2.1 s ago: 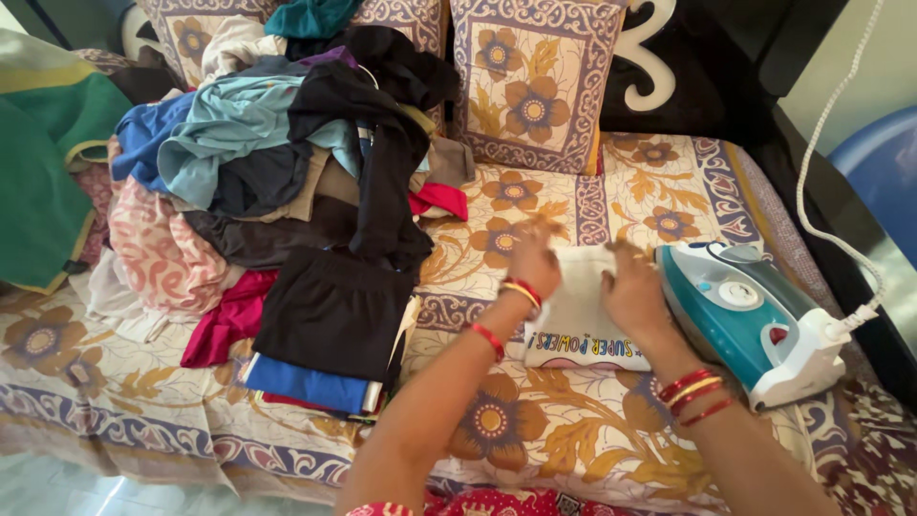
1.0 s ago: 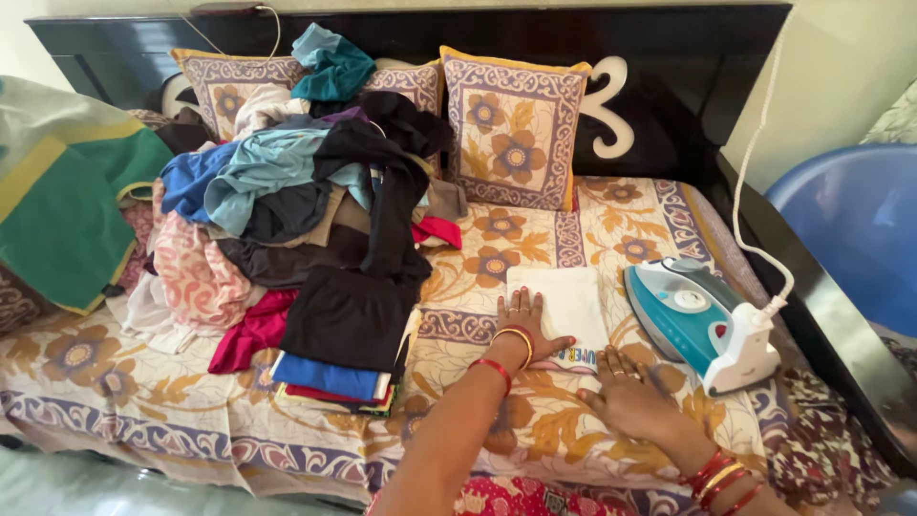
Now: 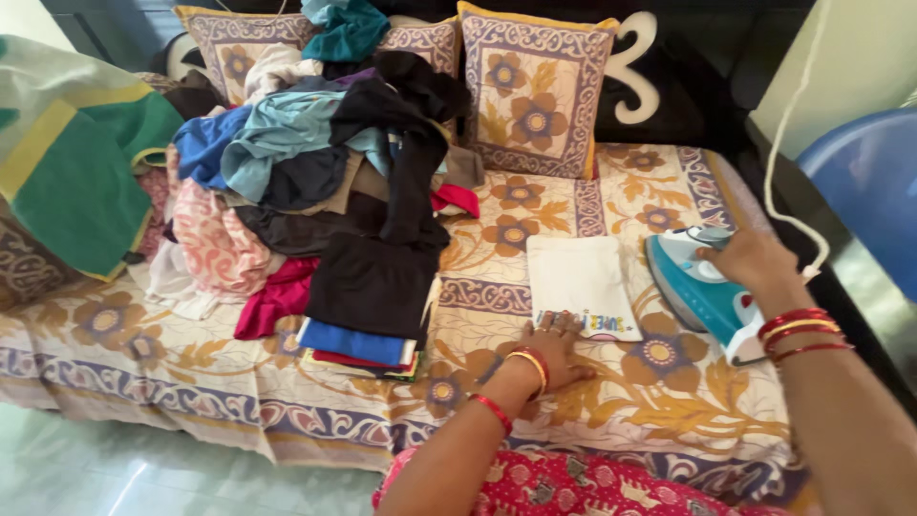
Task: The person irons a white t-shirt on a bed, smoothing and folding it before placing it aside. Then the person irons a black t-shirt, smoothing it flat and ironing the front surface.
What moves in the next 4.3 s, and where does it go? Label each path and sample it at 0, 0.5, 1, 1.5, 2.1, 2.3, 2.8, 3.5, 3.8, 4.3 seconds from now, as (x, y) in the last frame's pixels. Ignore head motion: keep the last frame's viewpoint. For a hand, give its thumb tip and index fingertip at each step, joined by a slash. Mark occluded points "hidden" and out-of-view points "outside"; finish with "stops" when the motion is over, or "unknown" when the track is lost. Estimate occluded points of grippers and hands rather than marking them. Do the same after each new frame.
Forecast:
teal and white iron: (709, 290) (600, 295) (564, 279) (652, 356) (595, 270) (611, 284) (641, 317) (654, 312) (632, 318) (563, 267)
left hand: (595, 375)/(578, 318) (580, 381)/(564, 341) (563, 377)/(556, 361) (532, 305)/(529, 280) (589, 348)/(567, 303) (591, 351)/(567, 305) (588, 354)/(577, 308) (586, 354)/(569, 307) (567, 323)/(539, 279) (537, 286)/(514, 258)
right hand: (698, 253)/(735, 254) (591, 262)/(622, 259) (557, 253)/(575, 240) (663, 331)/(671, 307) (621, 232)/(623, 234) (632, 250)/(634, 256) (667, 278)/(676, 277) (673, 274)/(679, 275) (647, 291)/(663, 286) (579, 228)/(583, 228)

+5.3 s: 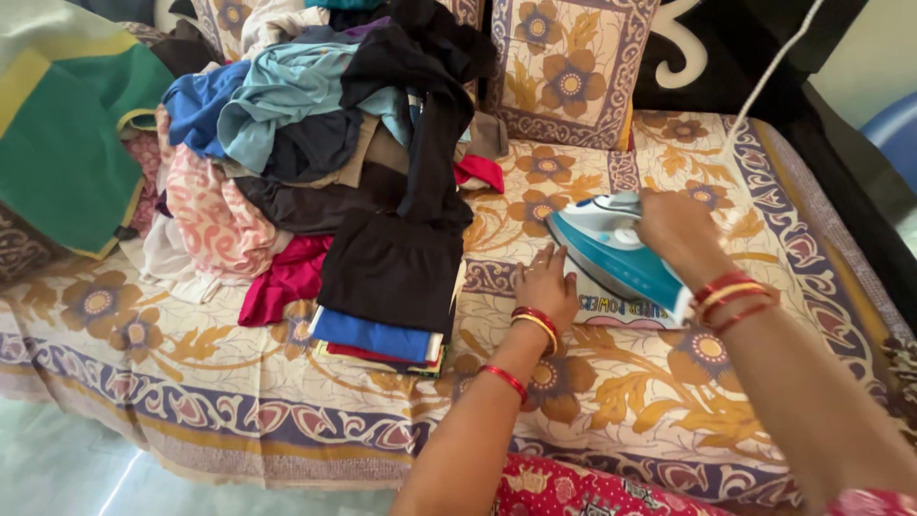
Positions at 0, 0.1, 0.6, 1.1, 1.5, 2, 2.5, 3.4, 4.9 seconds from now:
white printed t-shirt: (602, 301) (602, 301) (602, 301) (602, 301) (602, 301) (683, 291) (810, 232) (679, 327) (595, 331)
teal and white iron: (619, 255) (607, 244) (701, 347) (680, 267) (691, 266) (783, 322) (783, 306) (778, 308) (626, 326)
left hand: (572, 277)/(563, 246) (576, 280)/(567, 249) (578, 297)/(571, 264) (616, 335)/(607, 309) (609, 338)/(615, 321) (623, 340)/(629, 319) (661, 239)/(699, 208) (548, 293)/(531, 260) (518, 275)/(502, 238)
right hand: (638, 226)/(646, 213) (624, 214)/(631, 201) (720, 323)/(725, 295) (714, 229)/(721, 219) (721, 230)/(724, 233) (837, 280)/(837, 283) (830, 268)/(828, 271) (825, 273)/(828, 270) (636, 298)/(648, 285)

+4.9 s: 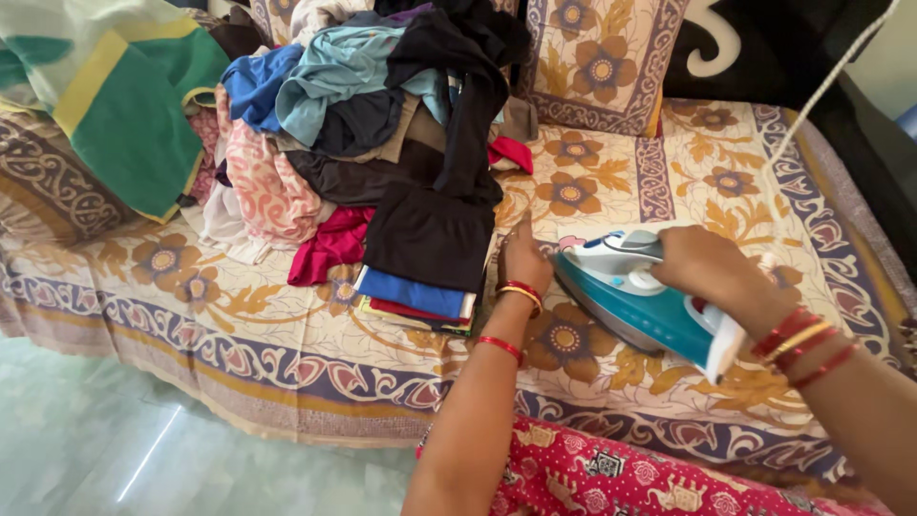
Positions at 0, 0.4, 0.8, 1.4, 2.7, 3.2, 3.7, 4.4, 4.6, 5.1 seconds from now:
white printed t-shirt: (573, 244) (573, 244) (573, 244) (573, 244) (573, 244) (573, 244) (573, 244) (573, 244) (573, 244) (670, 265)
teal and white iron: (645, 298) (661, 266) (659, 254) (724, 261) (655, 264) (672, 299) (725, 280) (754, 274) (829, 294) (860, 294)
left hand: (542, 249)/(527, 213) (589, 271)/(581, 235) (609, 292)/(574, 243) (616, 302)/(573, 241) (560, 240)/(559, 212) (542, 248)/(544, 220) (604, 272)/(591, 240) (630, 295)/(597, 245) (619, 294)/(594, 248) (579, 266)/(554, 247)
right hand: (656, 271)/(668, 260) (682, 240)/(686, 244) (676, 221)/(680, 223) (748, 231)/(751, 236) (681, 248)/(689, 241) (690, 285)/(692, 272) (753, 266)/(761, 256) (777, 243)/(780, 248) (860, 257)/(866, 259) (743, 255)/(769, 233)

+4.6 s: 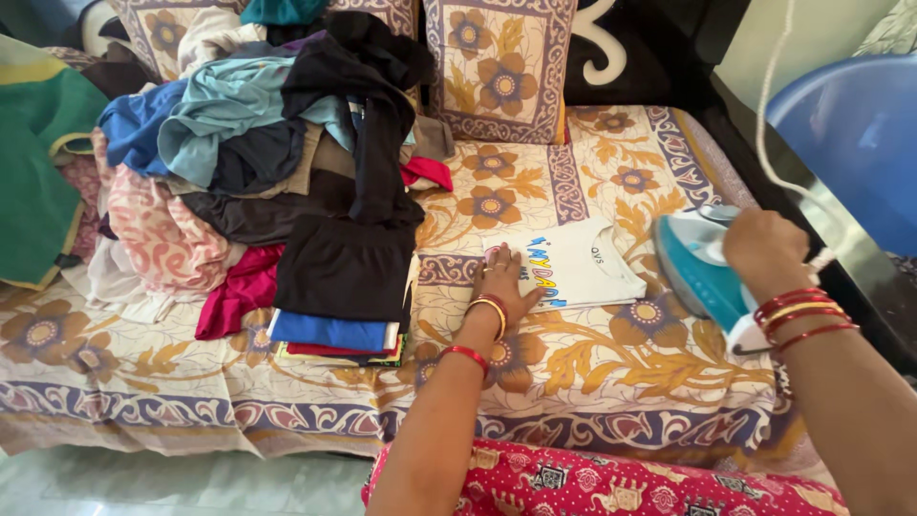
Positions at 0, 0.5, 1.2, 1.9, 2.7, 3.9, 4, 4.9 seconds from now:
white printed t-shirt: (566, 267) (558, 268) (565, 268) (390, 220) (336, 283) stops
teal and white iron: (712, 272) (752, 279) stops
black astronaut t-shirt: (375, 120) (375, 120) (375, 120) (375, 120) (375, 120) (371, 98) (372, 97) (552, 257)
left hand: (542, 292)/(514, 251) (503, 270)/(477, 253) (512, 275)/(499, 246) (382, 280)/(316, 252) (350, 331)/(254, 332) (409, 213)/(373, 185) (411, 196)/(375, 171) (562, 252)/(554, 234)
right hand: (741, 230)/(747, 232) (646, 241)/(665, 218) (587, 259)/(614, 252) (427, 166)/(435, 147) (330, 266)/(331, 219) (551, 267)/(560, 256) (558, 262)/(561, 251) (570, 281)/(577, 260)

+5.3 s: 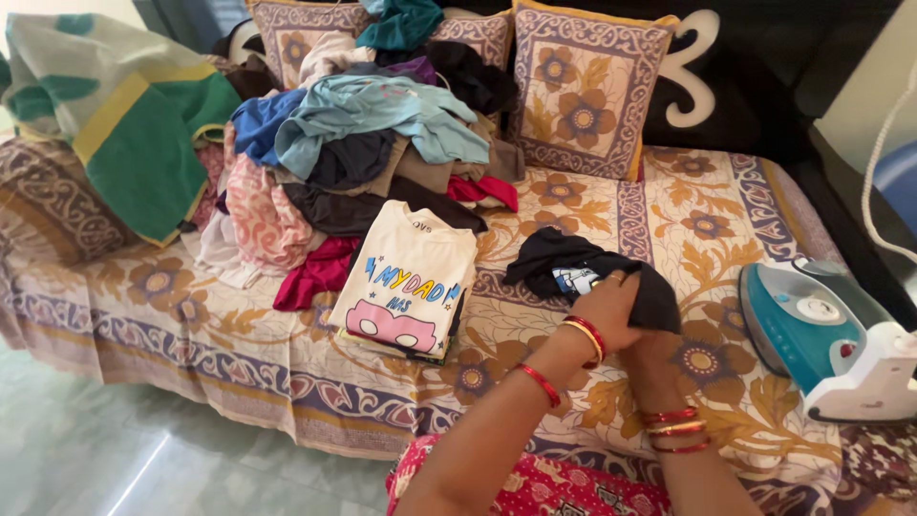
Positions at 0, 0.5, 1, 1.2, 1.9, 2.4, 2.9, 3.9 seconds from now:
black astronaut t-shirt: (587, 277) (575, 268) (574, 272) (580, 274) (596, 280) (661, 286) (707, 303) (704, 321)
left hand: (642, 332)/(635, 278) (581, 246)/(586, 227) (581, 246)/(587, 240) (586, 254)/(593, 239) (602, 276)/(616, 250) (660, 304)/(653, 283) (603, 284)/(606, 265) (625, 328)/(600, 275)
right hand: (608, 307)/(626, 280) (680, 296)/(646, 290) (704, 372)/(672, 362) (709, 373)/(681, 364) (621, 303)/(642, 268) (777, 251)/(781, 240) outside (866, 258)/(860, 252)

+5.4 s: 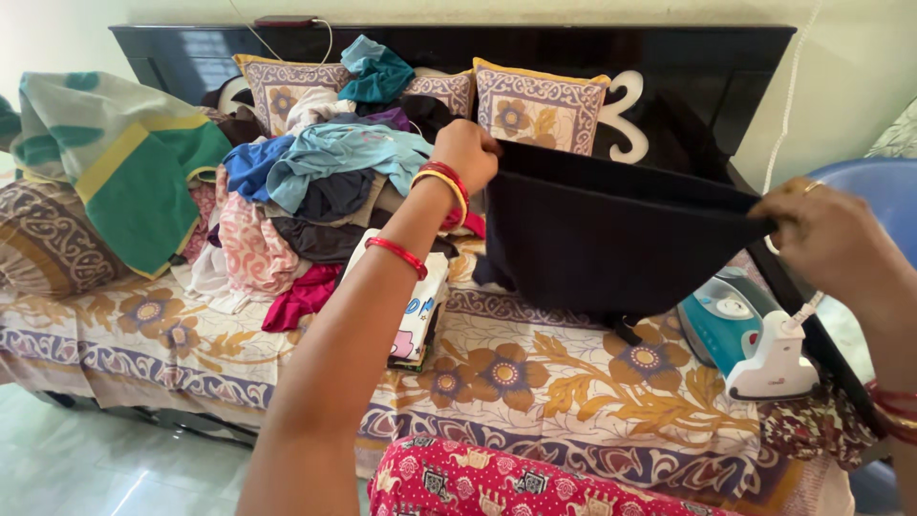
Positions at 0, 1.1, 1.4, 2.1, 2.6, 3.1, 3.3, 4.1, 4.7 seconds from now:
black astronaut t-shirt: (602, 236) (597, 260) (604, 252) (600, 296) (587, 171) (580, 310) stops
left hand: (488, 153)/(499, 148) (480, 194)/(493, 188) (481, 198)/(482, 185) (493, 146)/(493, 135) (509, 149)/(505, 143) (491, 366)/(496, 367) (496, 366)/(495, 361) (494, 357)/(492, 356) (485, 382)/(488, 361)
right hand: (784, 223)/(756, 210) (757, 235)/(759, 220) (782, 218)/(796, 215) (755, 164)/(752, 154) (753, 169)/(756, 156) (686, 385)/(675, 373) (687, 397)/(675, 380) (675, 400)/(676, 388) (688, 399)/(683, 368)

